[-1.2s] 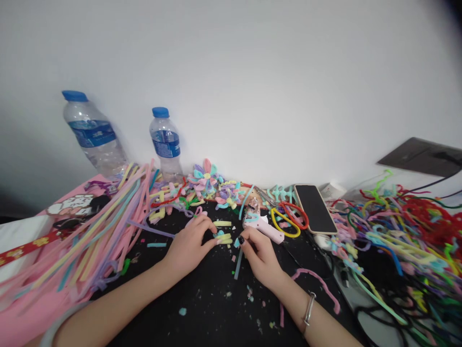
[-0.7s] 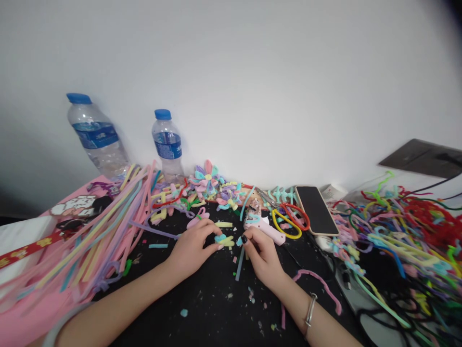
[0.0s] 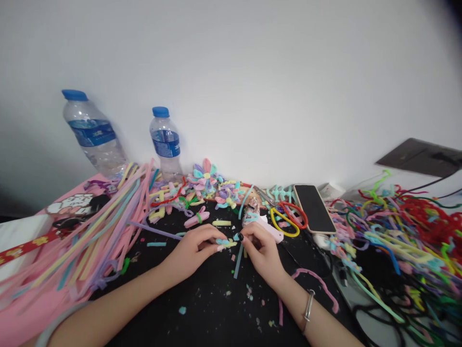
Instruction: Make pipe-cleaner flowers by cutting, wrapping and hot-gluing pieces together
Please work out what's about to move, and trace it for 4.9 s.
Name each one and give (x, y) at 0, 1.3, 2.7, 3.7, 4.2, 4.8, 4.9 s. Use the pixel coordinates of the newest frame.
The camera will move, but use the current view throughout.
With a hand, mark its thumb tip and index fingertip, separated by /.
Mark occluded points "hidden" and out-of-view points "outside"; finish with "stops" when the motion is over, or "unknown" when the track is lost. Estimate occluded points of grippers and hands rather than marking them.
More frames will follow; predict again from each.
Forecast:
left hand: (220, 246)/(227, 244) (219, 246)/(223, 242) (223, 253)/(225, 247) (229, 254)/(222, 253) (228, 253)/(221, 249) stops
right hand: (242, 235)/(241, 242) (237, 240)/(235, 244) (235, 242)/(241, 255) (235, 244)/(240, 258) stops

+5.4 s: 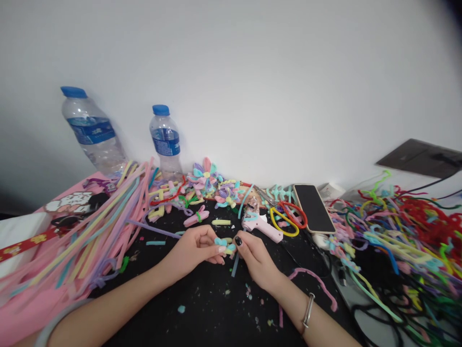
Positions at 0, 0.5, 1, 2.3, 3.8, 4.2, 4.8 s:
left hand: (229, 249)/(216, 246) (229, 250)/(222, 251) (228, 253)/(223, 257) (222, 255)/(229, 245) (226, 253)/(225, 252) (225, 252)/(227, 249) (227, 250)/(227, 247)
right hand: (236, 240)/(240, 256) (234, 242)/(241, 258) (234, 245)/(243, 259) (237, 242)/(238, 254) (233, 249)/(235, 262) (234, 246)/(235, 259) (233, 245)/(234, 257)

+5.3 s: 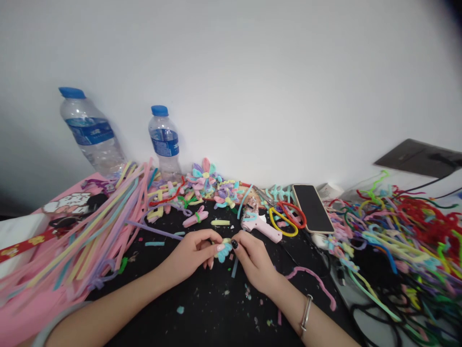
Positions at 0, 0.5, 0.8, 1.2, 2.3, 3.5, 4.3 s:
yellow clip with blue pipe-cleaner petals: (224, 251) (223, 252) (223, 250) (222, 252) (223, 239) (225, 246) (227, 232)
left hand: (225, 246)/(223, 249) (224, 246)/(223, 250) (224, 241)/(223, 252) (224, 241)/(218, 257) (218, 239)/(219, 237) (225, 250)/(220, 254) (215, 232)/(217, 234)
right hand: (235, 243)/(233, 255) (232, 247)/(232, 258) (233, 245)/(234, 258) (236, 247)/(230, 245) (231, 245)/(229, 251) (230, 250)/(232, 260) (238, 239)/(236, 247)

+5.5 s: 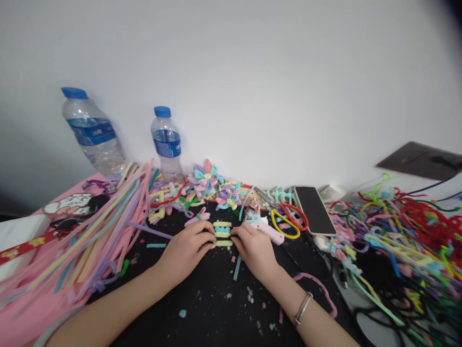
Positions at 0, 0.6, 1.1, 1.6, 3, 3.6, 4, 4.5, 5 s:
short yellow pipe-cleaner clip: (222, 224) (222, 224) (222, 224) (222, 223) (219, 243) (223, 239) (225, 236) (225, 236) (223, 219)
left hand: (211, 240)/(216, 244) (213, 241)/(217, 244) (212, 234)/(218, 232) (209, 226)/(216, 225) (216, 242)/(219, 249) (221, 242)/(216, 261) (220, 239)/(215, 253) (219, 241)/(215, 253) (209, 227)/(216, 220)
right hand: (233, 235)/(231, 235) (235, 234)/(231, 235) (238, 231)/(234, 230) (231, 219)/(231, 224) (227, 241)/(230, 247) (227, 229)/(238, 241) (231, 224)/(243, 235) (233, 224)/(243, 237) (235, 217)/(234, 224)

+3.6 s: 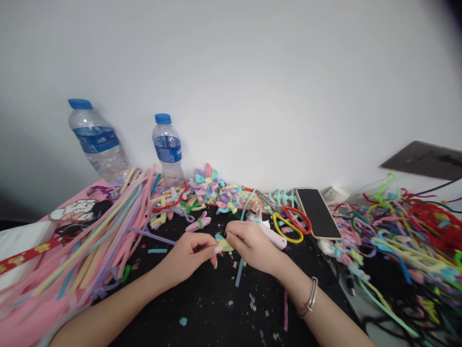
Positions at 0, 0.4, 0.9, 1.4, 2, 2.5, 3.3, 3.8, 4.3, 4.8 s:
short yellow pipe-cleaner clip: (223, 244) (225, 241) (225, 241) (224, 223) stops
left hand: (221, 247)/(216, 267) (220, 244)/(216, 259) (219, 246)/(215, 259) (210, 231)/(216, 225) (210, 233)/(219, 229) (208, 237)/(221, 230) (206, 237)/(219, 234) (204, 234)/(217, 229) (205, 236)/(221, 231) (205, 237)/(221, 230)
right hand: (227, 234)/(238, 246) (231, 228)/(243, 239) (233, 228)/(243, 242) (236, 221)/(235, 228) (234, 220)/(236, 225) (235, 226)/(234, 225) (258, 211)/(255, 212) (239, 224)/(235, 224) (235, 227)/(233, 226) (231, 237)/(231, 233)

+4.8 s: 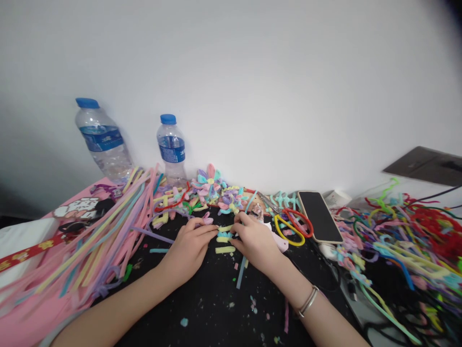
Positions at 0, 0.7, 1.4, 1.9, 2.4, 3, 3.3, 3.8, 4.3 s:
purple pipe cleaner: (156, 236) (156, 236) (156, 236) (156, 236) (156, 236) (156, 236) (156, 236) (156, 236) (176, 245)
left hand: (206, 238)/(223, 232) (206, 237)/(222, 232) (215, 247)/(219, 249) (212, 244)/(217, 249) (212, 243)/(216, 248) (212, 243)/(216, 249) (213, 247)/(216, 248) (215, 237)/(219, 239) (167, 241)/(170, 240)
right hand: (232, 239)/(233, 235) (233, 238)/(234, 233) (238, 244)/(237, 246) (237, 244)/(236, 247) (238, 247)/(237, 247) (256, 232)/(255, 238) (264, 228)/(271, 239) (266, 247)/(269, 254) (265, 245)/(266, 248)

